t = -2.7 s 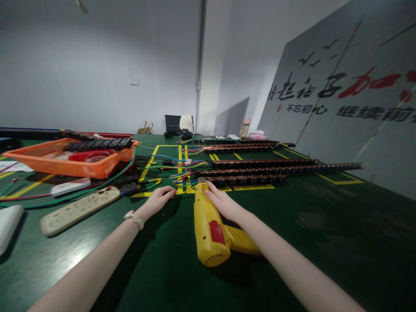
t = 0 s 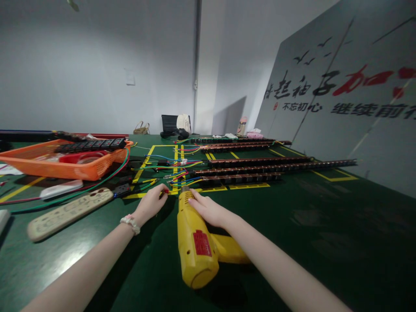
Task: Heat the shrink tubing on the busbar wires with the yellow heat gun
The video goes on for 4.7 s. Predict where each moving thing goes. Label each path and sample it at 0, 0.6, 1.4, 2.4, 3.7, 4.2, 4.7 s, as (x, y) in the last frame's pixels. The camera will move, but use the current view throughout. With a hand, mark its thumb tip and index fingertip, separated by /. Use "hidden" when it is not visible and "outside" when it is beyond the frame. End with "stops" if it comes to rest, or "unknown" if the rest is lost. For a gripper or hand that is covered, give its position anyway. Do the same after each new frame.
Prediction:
yellow heat gun: (198, 243) (185, 254) (208, 228) (195, 251) (208, 234) (186, 247) (186, 246)
right hand: (188, 196)/(190, 188) (174, 204)/(177, 192) (200, 188)/(202, 180) (181, 201)/(183, 190) (198, 191)/(200, 183) (175, 201)/(181, 190) (178, 200)/(189, 215)

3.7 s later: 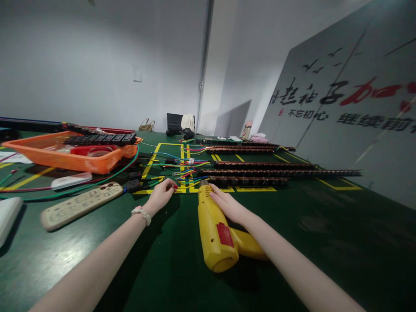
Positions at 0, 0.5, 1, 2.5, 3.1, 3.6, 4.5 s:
yellow heat gun: (218, 235) (197, 246) (197, 245) (219, 230) (209, 241) (195, 247) (219, 224)
right hand: (209, 192)/(209, 183) (188, 199)/(191, 189) (190, 199)/(198, 214) (221, 195)/(224, 212) (204, 199)/(210, 217) (195, 208)/(196, 218) (223, 197)/(226, 210)

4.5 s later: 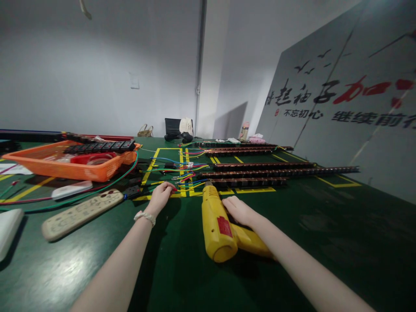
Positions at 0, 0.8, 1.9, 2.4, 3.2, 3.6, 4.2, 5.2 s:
yellow heat gun: (219, 227) (211, 243) (191, 242) (214, 227) (214, 230) (197, 245) (184, 246) (187, 246)
right hand: (222, 199)/(226, 212) (206, 202)/(213, 221) (189, 202)/(197, 220) (213, 195)/(220, 213) (212, 195)/(218, 213) (193, 204)/(200, 221) (182, 205)/(189, 219) (185, 205)/(192, 223)

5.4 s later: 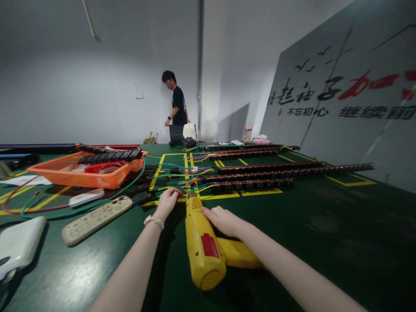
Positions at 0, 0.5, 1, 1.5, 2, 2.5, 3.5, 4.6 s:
yellow heat gun: (205, 245) (221, 230) (222, 231) (205, 244) (189, 245) (195, 242) (221, 226) (190, 245)
right hand: (201, 207)/(208, 223) (220, 198)/(227, 214) (221, 198)/(227, 215) (201, 205)/(208, 222) (187, 207)/(195, 223) (193, 207)/(200, 222) (221, 196)/(227, 214) (188, 207)/(197, 221)

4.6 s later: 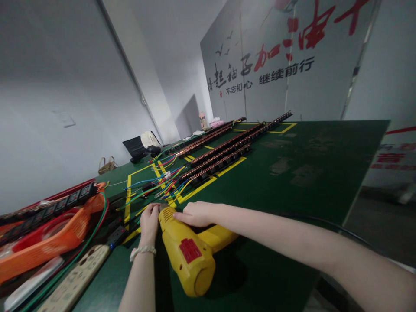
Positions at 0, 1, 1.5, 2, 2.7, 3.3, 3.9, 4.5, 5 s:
yellow heat gun: (188, 250) (215, 213) (214, 225) (194, 249) (201, 236) (214, 212) (208, 231) (204, 246) (219, 238)
left hand: (157, 206)/(161, 206) (158, 208)/(162, 207) (158, 208)/(162, 206) (157, 207)/(162, 206) (156, 204)/(162, 207) (158, 205)/(163, 208) (158, 206)/(163, 207) (163, 205)/(164, 214) (166, 208)/(166, 199)
right hand: (171, 217)/(187, 224) (205, 186)/(216, 198) (198, 195)/(209, 206) (173, 215)/(192, 226) (185, 206)/(202, 217) (202, 187)/(215, 199) (190, 202)/(207, 215) (185, 216)/(204, 223) (200, 209)/(219, 219)

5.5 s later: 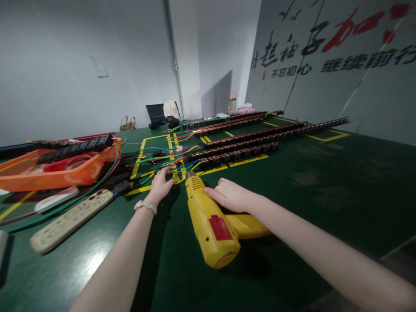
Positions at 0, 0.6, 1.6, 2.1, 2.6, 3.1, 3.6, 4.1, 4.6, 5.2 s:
yellow heat gun: (214, 224) (213, 223) (213, 223) (203, 219) (188, 216) (189, 216) (211, 204) (213, 200) (210, 212) (186, 219)
right hand: (204, 190)/(217, 205) (203, 190)/(218, 207) (217, 205)/(211, 208) (209, 198)/(206, 195) (194, 197)/(193, 192) (196, 197)/(195, 194) (218, 188)/(216, 187) (220, 186)/(219, 185) (215, 194)/(214, 193) (193, 200)/(194, 197)

